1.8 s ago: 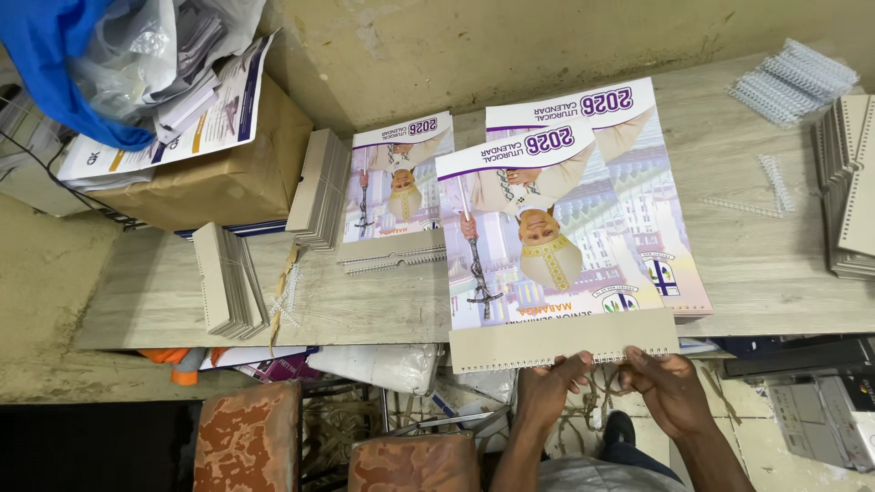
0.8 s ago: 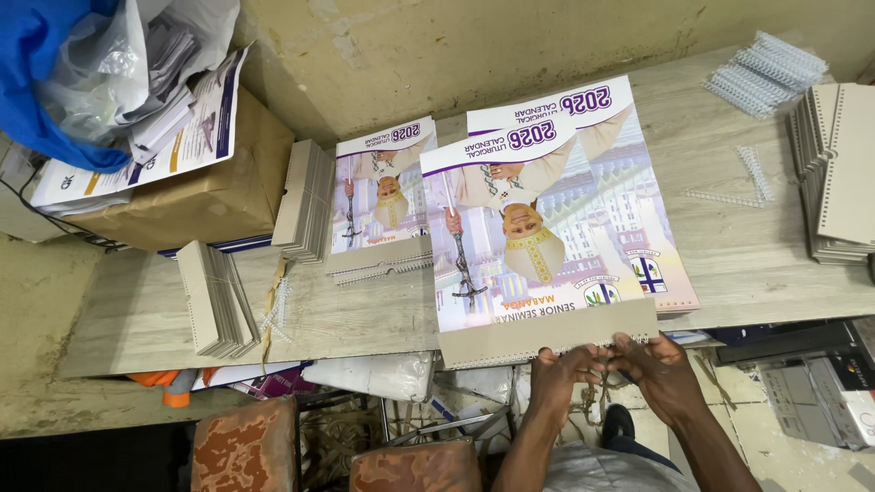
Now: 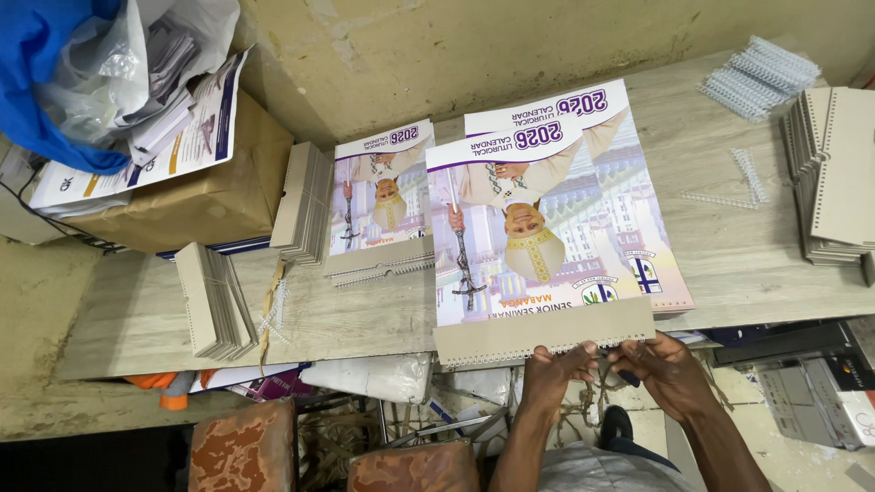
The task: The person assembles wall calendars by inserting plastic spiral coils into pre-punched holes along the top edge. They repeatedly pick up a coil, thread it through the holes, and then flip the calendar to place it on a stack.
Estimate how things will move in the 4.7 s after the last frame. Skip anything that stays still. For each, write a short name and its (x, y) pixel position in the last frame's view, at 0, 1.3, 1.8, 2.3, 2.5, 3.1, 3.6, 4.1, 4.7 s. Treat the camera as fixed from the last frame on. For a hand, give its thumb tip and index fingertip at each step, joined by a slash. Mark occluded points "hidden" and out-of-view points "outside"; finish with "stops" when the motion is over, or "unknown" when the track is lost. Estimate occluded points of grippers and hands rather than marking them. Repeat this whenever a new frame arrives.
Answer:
left hand: (596, 354)/(579, 364) (611, 352)/(611, 365) (570, 350)/(565, 366) (571, 351)/(571, 363) (586, 362)/(585, 364) (576, 361)/(582, 368) (580, 364)/(581, 373) (577, 352)/(584, 363) (575, 352)/(578, 358)
right hand: (629, 357)/(625, 359) (627, 354)/(621, 343) (635, 349)/(630, 356) (634, 350)/(632, 336) (606, 361)/(603, 373) (597, 361)/(595, 371) (614, 352)/(621, 366) (646, 348)/(646, 348) (655, 359)/(657, 365)

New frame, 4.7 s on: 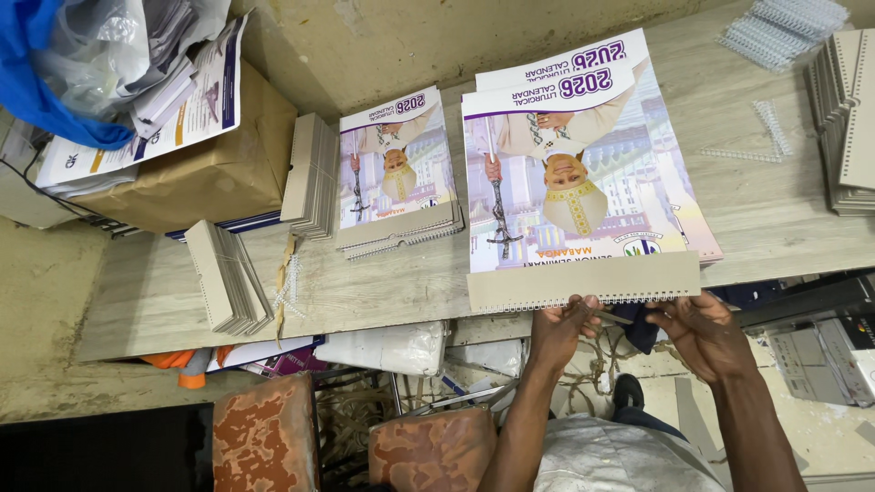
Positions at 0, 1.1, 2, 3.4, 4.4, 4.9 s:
2026 calendar with cardboard header and coil: (571, 191) (544, 224) (427, 238) (392, 170) stops
2026 calendar with punched pages: (659, 130) (659, 130) (659, 130) (599, 163) (589, 154) (590, 147)
left hand: (596, 307)/(598, 314) (466, 329)/(468, 352) (397, 343)/(390, 349) (557, 286)/(546, 270) (544, 254)/(546, 262) (545, 271)/(545, 251)
right hand: (677, 311)/(680, 317) (600, 339)/(585, 380) (479, 312)/(469, 326) (501, 367)/(492, 372) (594, 335)/(574, 326) (559, 258)/(593, 270)

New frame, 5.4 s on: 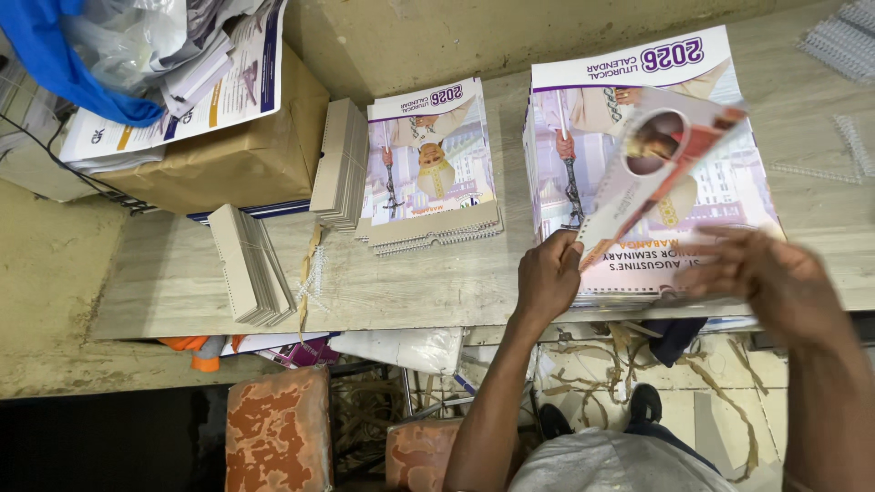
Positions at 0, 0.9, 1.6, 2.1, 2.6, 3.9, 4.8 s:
2026 calendar with punched pages: (643, 148) (730, 49) (675, 134) (644, 213) (638, 202) (651, 208) (651, 206)
punched cardboard strip: hidden hidden outside outside hidden (706, 306) (708, 303)
left hand: (576, 254)/(576, 266) (621, 127)/(616, 112) (600, 309)/(600, 314) (577, 347)/(582, 364) (573, 343)/(578, 355) (563, 343)/(573, 343) (562, 344)/(572, 345)
right hand: (756, 240)/(701, 246) outside (807, 190)/(796, 196) outside unknown

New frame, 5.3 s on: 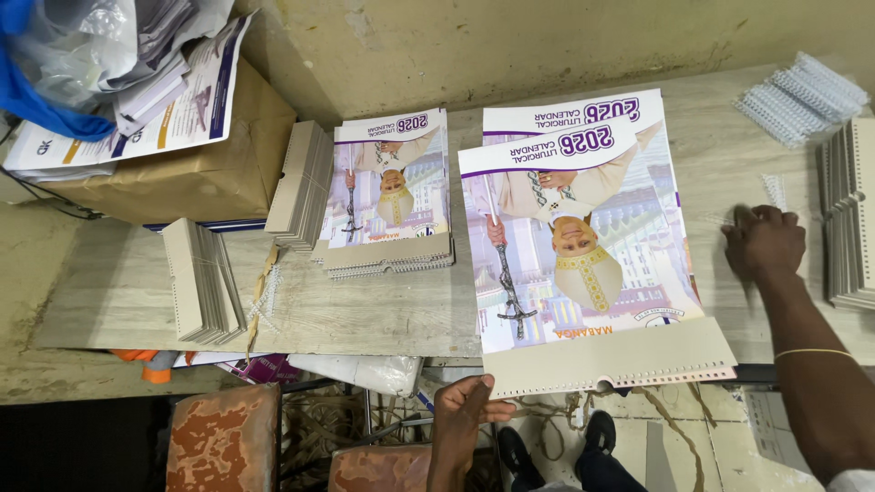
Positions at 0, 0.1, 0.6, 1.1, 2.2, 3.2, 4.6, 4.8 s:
punched cardboard strip: (608, 359) (608, 358) (633, 357) (622, 361) (613, 364) (594, 356) (588, 363) (568, 362)
white binding coil: (738, 223) (727, 222) (541, 395) (536, 390) (548, 385) (536, 381) (512, 388) (509, 386)
white binding coil: (772, 191) (772, 191) (772, 191) (772, 191) (772, 191) (772, 191) (756, 201) (633, 338)
left hand: (492, 386)/(501, 386) (491, 385)/(500, 383) (500, 385)/(509, 385) (501, 389)/(511, 390) (517, 394)/(511, 409) (525, 385)/(542, 399) (510, 391)/(520, 397) (557, 384)/(565, 394)
right hand: (724, 220)/(735, 219) (722, 224)/(723, 228) (565, 413)/(533, 405) (549, 413)/(516, 401) (568, 392)/(571, 402) (770, 332)/(739, 352) (774, 226)/(762, 218) (666, 360)/(637, 333)

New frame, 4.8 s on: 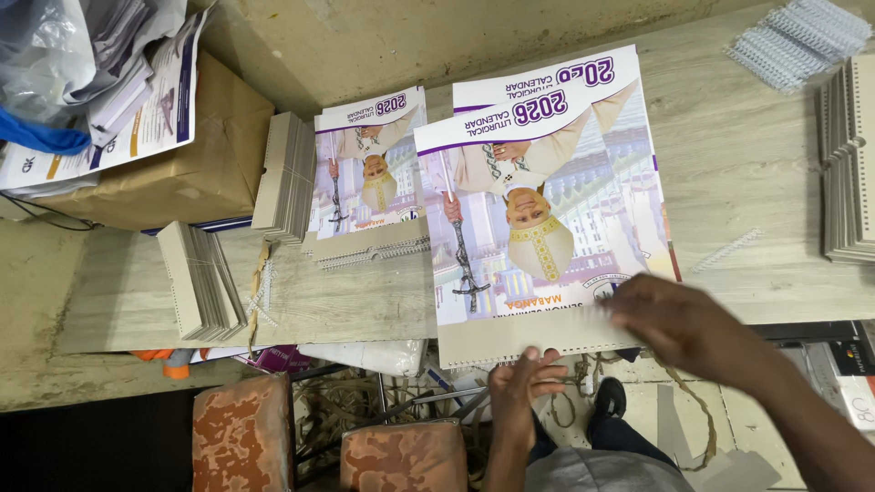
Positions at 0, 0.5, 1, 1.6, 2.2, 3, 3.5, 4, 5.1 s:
2026 calendar with punched pages: (533, 224) (535, 222) (537, 218) (532, 216) (534, 214) (360, 167) (371, 178) stops
2026 calendar with punched pages: (623, 139) (623, 139) (623, 139) (623, 139) (623, 139) (623, 139) (623, 139) (561, 187) (560, 179)
punched cardboard strip: (540, 336) (552, 328) (561, 326) (552, 324) (555, 323) (350, 277) (364, 244) stops
white binding coil: (489, 362) (491, 358) (498, 357) (487, 352) (491, 354) (308, 297) hidden hidden hidden
white binding coil: (602, 309) (610, 345) (624, 340) (611, 339) (614, 340) (389, 289) hidden hidden hidden
left hand: (534, 358)/(544, 367) (547, 348)/(568, 364) (579, 359)/(578, 366) (573, 354)/(577, 359) (575, 349)/(581, 352) (293, 284)/(308, 302) (356, 250)/(330, 240) (515, 318)/(501, 318) (495, 312)/(487, 287)
right hand: (637, 329)/(604, 304) (610, 366)/(592, 352) (586, 388)/(624, 410) (658, 345)/(653, 349) (646, 340)/(636, 344) (405, 291)/(393, 315) (402, 282)/(414, 272) (508, 419)/(498, 413) (617, 182)/(615, 176)

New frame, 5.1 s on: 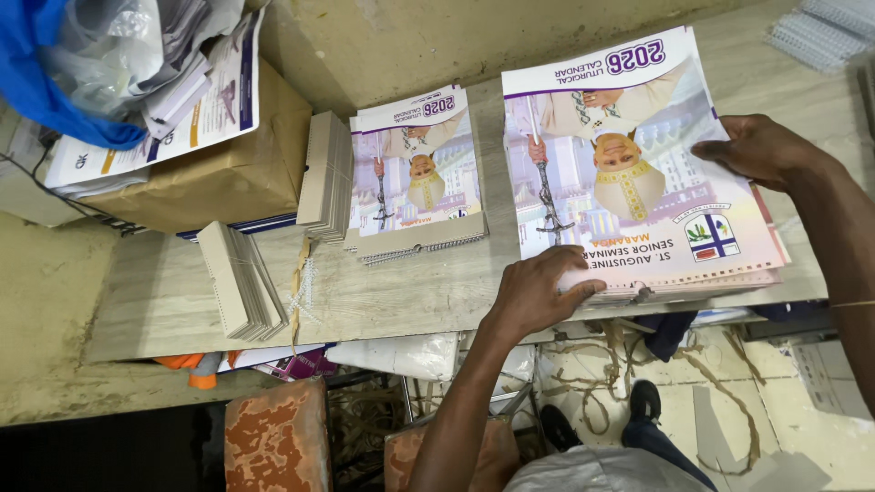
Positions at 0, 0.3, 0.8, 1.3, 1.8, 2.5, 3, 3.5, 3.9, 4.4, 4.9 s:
2026 calendar with punched pages: (626, 164) (644, 143) (680, 106) (665, 93) (669, 97) (648, 156) (632, 217) stops
punched cardboard strip: outside outside outside outside outside outside outside (807, 211) (701, 283) (689, 314) (688, 313)
left hand: (597, 284)/(577, 265) (544, 188)/(545, 192) (586, 195)/(559, 178) (589, 191)/(566, 181) (585, 195)/(569, 198) (571, 336)/(580, 331) (553, 352)/(556, 363) (560, 350)/(564, 363) (564, 356)/(571, 354) (553, 357)/(559, 376) (555, 355)/(567, 369)
right hand: (700, 156)/(694, 152) (770, 133)/(760, 126) (825, 153)/(826, 135) (781, 170)/(788, 193) (759, 176)/(758, 187) (765, 219)/(758, 232) outside unknown

